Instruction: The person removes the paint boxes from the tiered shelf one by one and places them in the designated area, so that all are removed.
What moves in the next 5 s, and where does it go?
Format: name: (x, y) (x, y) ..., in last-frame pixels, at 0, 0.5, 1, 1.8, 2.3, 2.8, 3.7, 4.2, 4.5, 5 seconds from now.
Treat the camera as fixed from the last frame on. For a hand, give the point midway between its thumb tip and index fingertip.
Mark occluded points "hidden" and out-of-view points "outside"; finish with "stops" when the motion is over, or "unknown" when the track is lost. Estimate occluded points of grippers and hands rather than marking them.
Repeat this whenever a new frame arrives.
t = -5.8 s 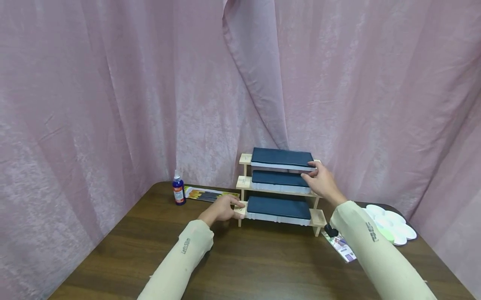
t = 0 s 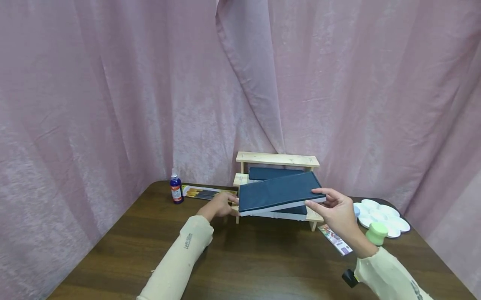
dark blue flat paint box: (280, 193) (282, 202) (282, 209) (280, 226) (279, 230) (277, 232) (275, 239) (272, 242) (269, 242) (265, 243)
right hand: (306, 196) (307, 205) (309, 212) (304, 224) (300, 228) (298, 231) (299, 238) (296, 242) (293, 244) (287, 246)

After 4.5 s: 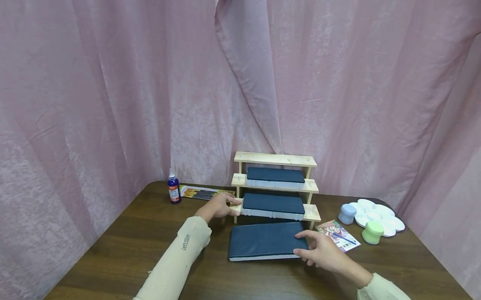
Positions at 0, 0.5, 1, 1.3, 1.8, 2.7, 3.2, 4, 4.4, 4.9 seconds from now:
right hand: (291, 243) (286, 245) (283, 246) (283, 247) (284, 248) (284, 248) (287, 245) (290, 230) (292, 222) (296, 211)

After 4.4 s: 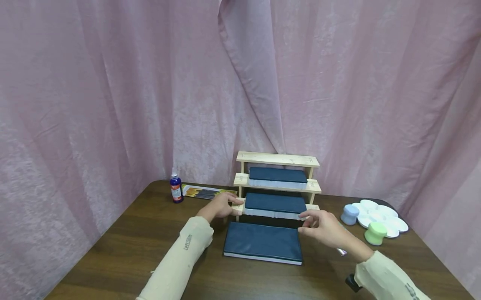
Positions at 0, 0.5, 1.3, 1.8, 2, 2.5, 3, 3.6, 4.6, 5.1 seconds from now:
right hand: (294, 222) (298, 211) (297, 194) (298, 185) (296, 184) (294, 180) (293, 182) (293, 185) (294, 188) (297, 188)

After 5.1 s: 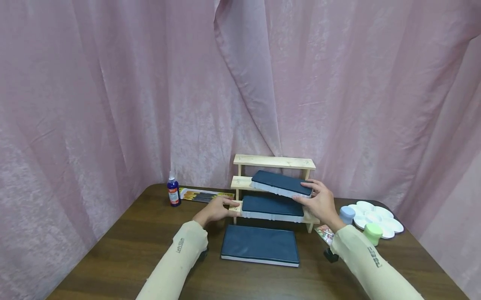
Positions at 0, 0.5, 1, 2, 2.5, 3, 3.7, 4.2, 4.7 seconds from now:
dark blue paint box with ridged white base: (282, 184) (285, 185) (291, 183) (296, 195) (292, 205) (287, 214) (275, 232) (268, 241) (262, 252)
right hand: (294, 190) (299, 189) (307, 187) (315, 199) (312, 208) (307, 217) (295, 228) (287, 237) (280, 245)

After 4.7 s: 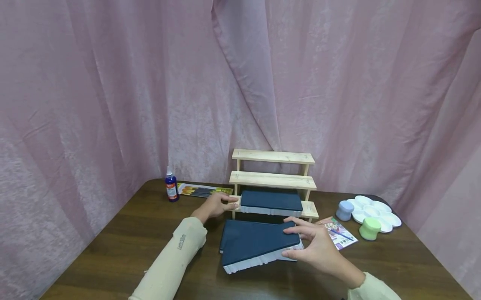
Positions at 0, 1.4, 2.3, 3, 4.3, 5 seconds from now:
dark blue paint box with ridged white base: (262, 247) (258, 262) (255, 266) stops
right hand: (280, 240) (277, 257) (275, 268) (274, 273) (276, 258) (285, 233)

